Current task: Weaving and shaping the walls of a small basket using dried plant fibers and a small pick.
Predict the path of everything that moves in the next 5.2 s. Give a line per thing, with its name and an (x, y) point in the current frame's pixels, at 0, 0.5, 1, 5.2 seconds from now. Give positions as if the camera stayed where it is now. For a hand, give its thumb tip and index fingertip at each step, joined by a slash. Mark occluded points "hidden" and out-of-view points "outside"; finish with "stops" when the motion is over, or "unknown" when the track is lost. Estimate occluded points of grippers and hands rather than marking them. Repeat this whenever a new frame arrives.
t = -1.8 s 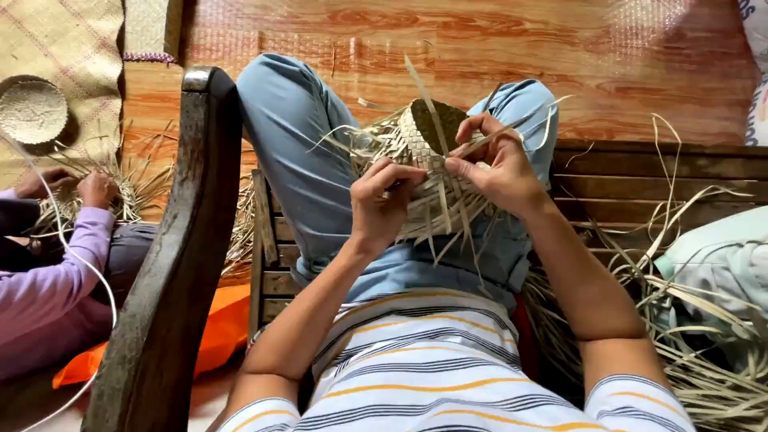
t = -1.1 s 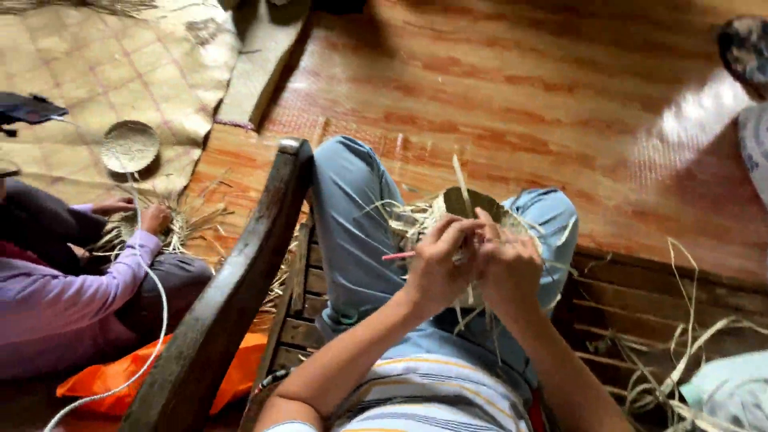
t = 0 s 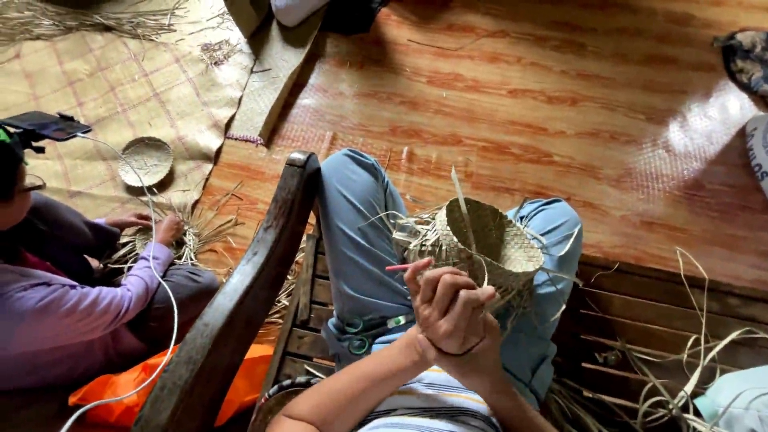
left hand: (482, 293)/(489, 299) (477, 299)/(489, 302) (478, 303)/(486, 305) (470, 322)/(486, 321)
right hand: (419, 338)/(444, 321) (417, 342)/(439, 321) (416, 337)/(441, 315) (425, 328)/(428, 297)

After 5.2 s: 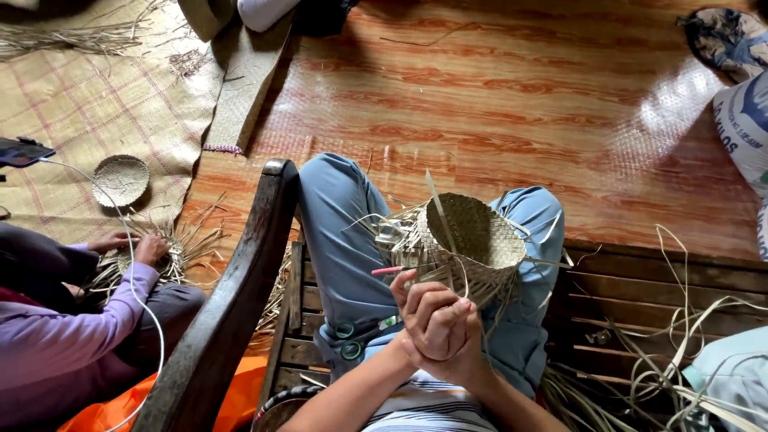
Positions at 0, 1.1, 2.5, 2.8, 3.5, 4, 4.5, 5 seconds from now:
small woven fiber basket: (466, 246) (456, 242) (448, 245) (448, 245) (447, 243) (450, 247) (456, 242) (464, 231)
small pick with pink handle: (391, 270) (407, 261) hidden hidden (418, 246) (454, 230) (453, 229) (458, 234)
left hand: (457, 311)/(473, 309) (462, 255)/(461, 245) (415, 256)/(430, 257) (410, 254)/(430, 257) (413, 249)/(425, 239) (453, 239)/(441, 249) (457, 232)/(452, 239) (466, 233)/(466, 228)
right hand: (416, 322)/(416, 291) (475, 258)/(475, 257) (466, 257)/(471, 253) (465, 256)/(470, 252) (465, 246)/(470, 243) (460, 244)/(462, 243) (459, 243)/(471, 230) (468, 251)/(469, 245)

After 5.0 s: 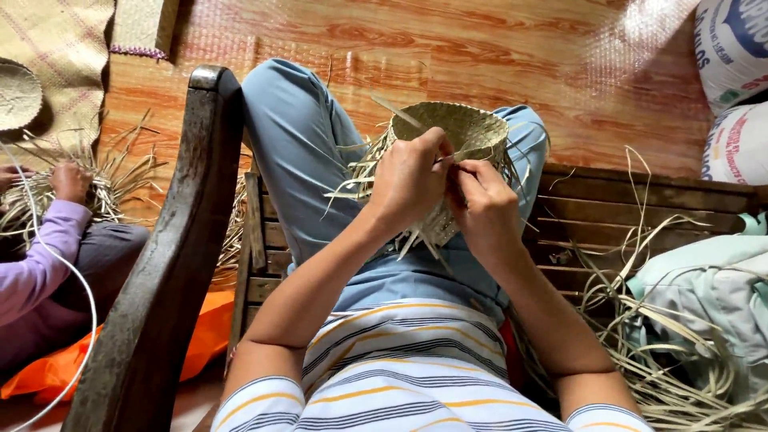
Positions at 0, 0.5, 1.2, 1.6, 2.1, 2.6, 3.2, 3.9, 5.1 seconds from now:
small pick with pink handle: (438, 162) (443, 167) (440, 164) (419, 171) (410, 163) (348, 202) hidden hidden (353, 216)
left hand: (448, 161)/(449, 155) (451, 170)/(452, 155) (443, 172)/(446, 160) (440, 177)/(444, 160) (446, 178)/(440, 140) (412, 179)/(412, 182) (413, 195)/(425, 187) (438, 175)/(445, 178) (415, 176)/(428, 176)
right hand: (449, 181)/(451, 174) (438, 206)/(448, 194) (375, 256)/(379, 251) (441, 204)/(444, 199) (455, 178)/(453, 178) (453, 167)/(453, 167) (460, 165)/(454, 165) (449, 173)/(444, 174) (452, 168)/(446, 162)

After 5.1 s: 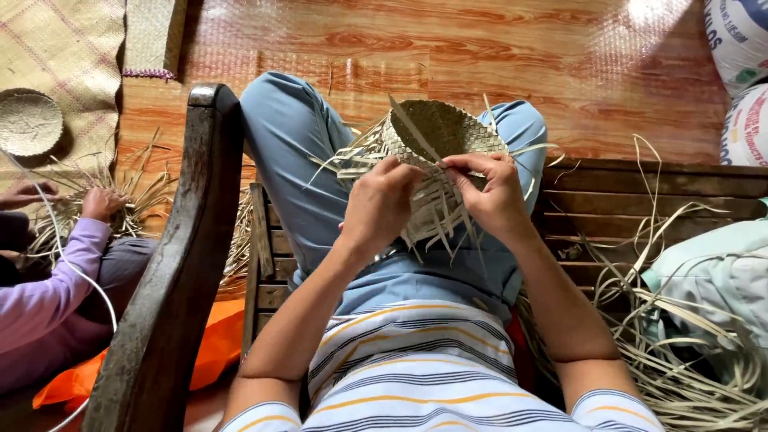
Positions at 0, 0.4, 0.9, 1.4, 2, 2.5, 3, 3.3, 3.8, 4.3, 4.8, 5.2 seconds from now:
small woven fiber basket: (437, 166) (435, 166) (439, 165) (436, 162) (441, 161) (442, 157) (441, 156) (440, 157) (441, 160) (439, 164) (439, 167) (448, 184)
small pick with pink handle: (350, 222) (391, 183) hidden hidden (407, 188) hidden hidden hidden hidden hidden hidden (421, 181)
left hand: (410, 180)/(423, 179) (419, 174)/(425, 172) (431, 173)/(429, 170) (401, 134)/(398, 131) (436, 178)/(433, 174) (416, 177)/(430, 168) (395, 176)/(426, 160) (394, 174)/(424, 160) (400, 164)/(420, 160) (374, 189)/(370, 190) (424, 184)/(425, 182) (446, 177)/(445, 180)
right hand: (446, 169)/(440, 165) (446, 166)/(442, 164) (444, 175)/(437, 162) (436, 159)/(433, 157) (473, 169)/(478, 171) (482, 166)/(492, 174) (472, 165)/(482, 172) (472, 163)/(485, 171) (472, 168)/(484, 174) (449, 174)/(461, 180) (447, 176)/(443, 164) (466, 167)/(472, 164)

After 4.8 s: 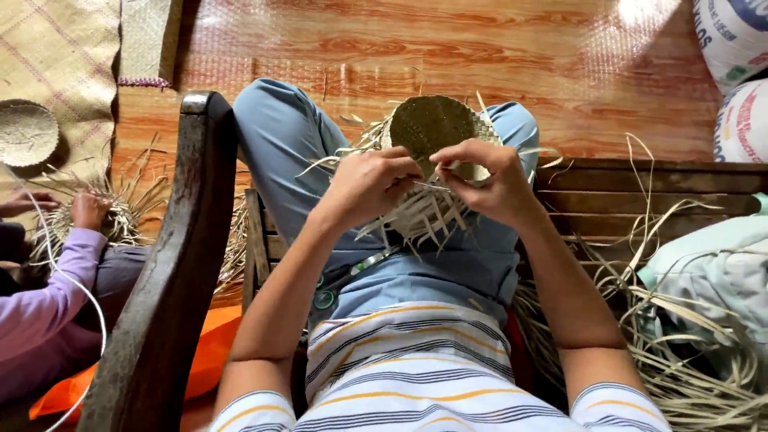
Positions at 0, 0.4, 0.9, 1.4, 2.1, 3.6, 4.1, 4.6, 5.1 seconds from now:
small woven fiber basket: (430, 166) (439, 182) (426, 188) (430, 189) (430, 189) (431, 174) (438, 179) (441, 156) (436, 198)
small pick with pink handle: hidden (412, 180) (405, 189) (399, 197) (396, 197) hidden (414, 198) (402, 210) (396, 249)
left hand: (415, 182)/(416, 180) (437, 175)/(436, 178) (410, 180)/(414, 188) (415, 187)/(414, 192) (413, 185)/(412, 191) (419, 175)/(421, 180) (436, 192)/(445, 192) (425, 198)/(428, 197) (420, 195)/(426, 189)
right hand: (438, 174)/(434, 163) (457, 164)/(462, 162) (427, 177)/(430, 175) (429, 178)/(434, 176) (421, 190)/(430, 182) (394, 244)/(399, 244) (449, 194)/(448, 180) (450, 199)/(454, 196) (449, 193)/(444, 190)

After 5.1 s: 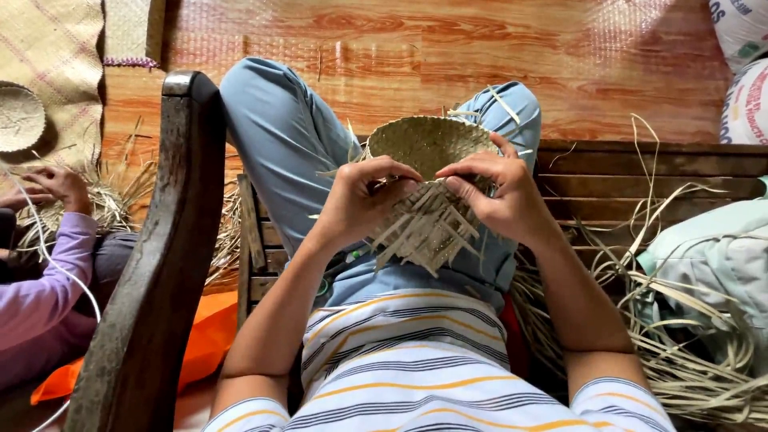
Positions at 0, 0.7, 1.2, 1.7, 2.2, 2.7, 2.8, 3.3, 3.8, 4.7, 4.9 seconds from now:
small woven fiber basket: (432, 186) (416, 184) (439, 163) (430, 161) (432, 165) (425, 171) (425, 185) stops
small pick with pink handle: (389, 241) (370, 341) (397, 419) (387, 240) (383, 162) (383, 177) (377, 178) (370, 172) (367, 169) (383, 198) (411, 206)
left hand: (415, 183)/(422, 178) (390, 270)/(376, 288) (391, 376)/(383, 388) (349, 389)/(354, 392) (383, 176)/(387, 163) (402, 186)/(398, 184) (407, 187)/(403, 188) (408, 181)/(403, 185) (408, 178)/(401, 182) (403, 184)/(392, 183) (419, 204)/(405, 205)
right hand: (446, 181)/(441, 178) (444, 170)/(444, 163) (439, 178)/(440, 165) (426, 193)/(425, 175) (421, 199)/(420, 182) (434, 190)/(438, 184) (435, 187)/(441, 184) (457, 162)/(443, 158) (448, 161)/(436, 161) (437, 175)/(435, 161) (436, 188)/(437, 165)

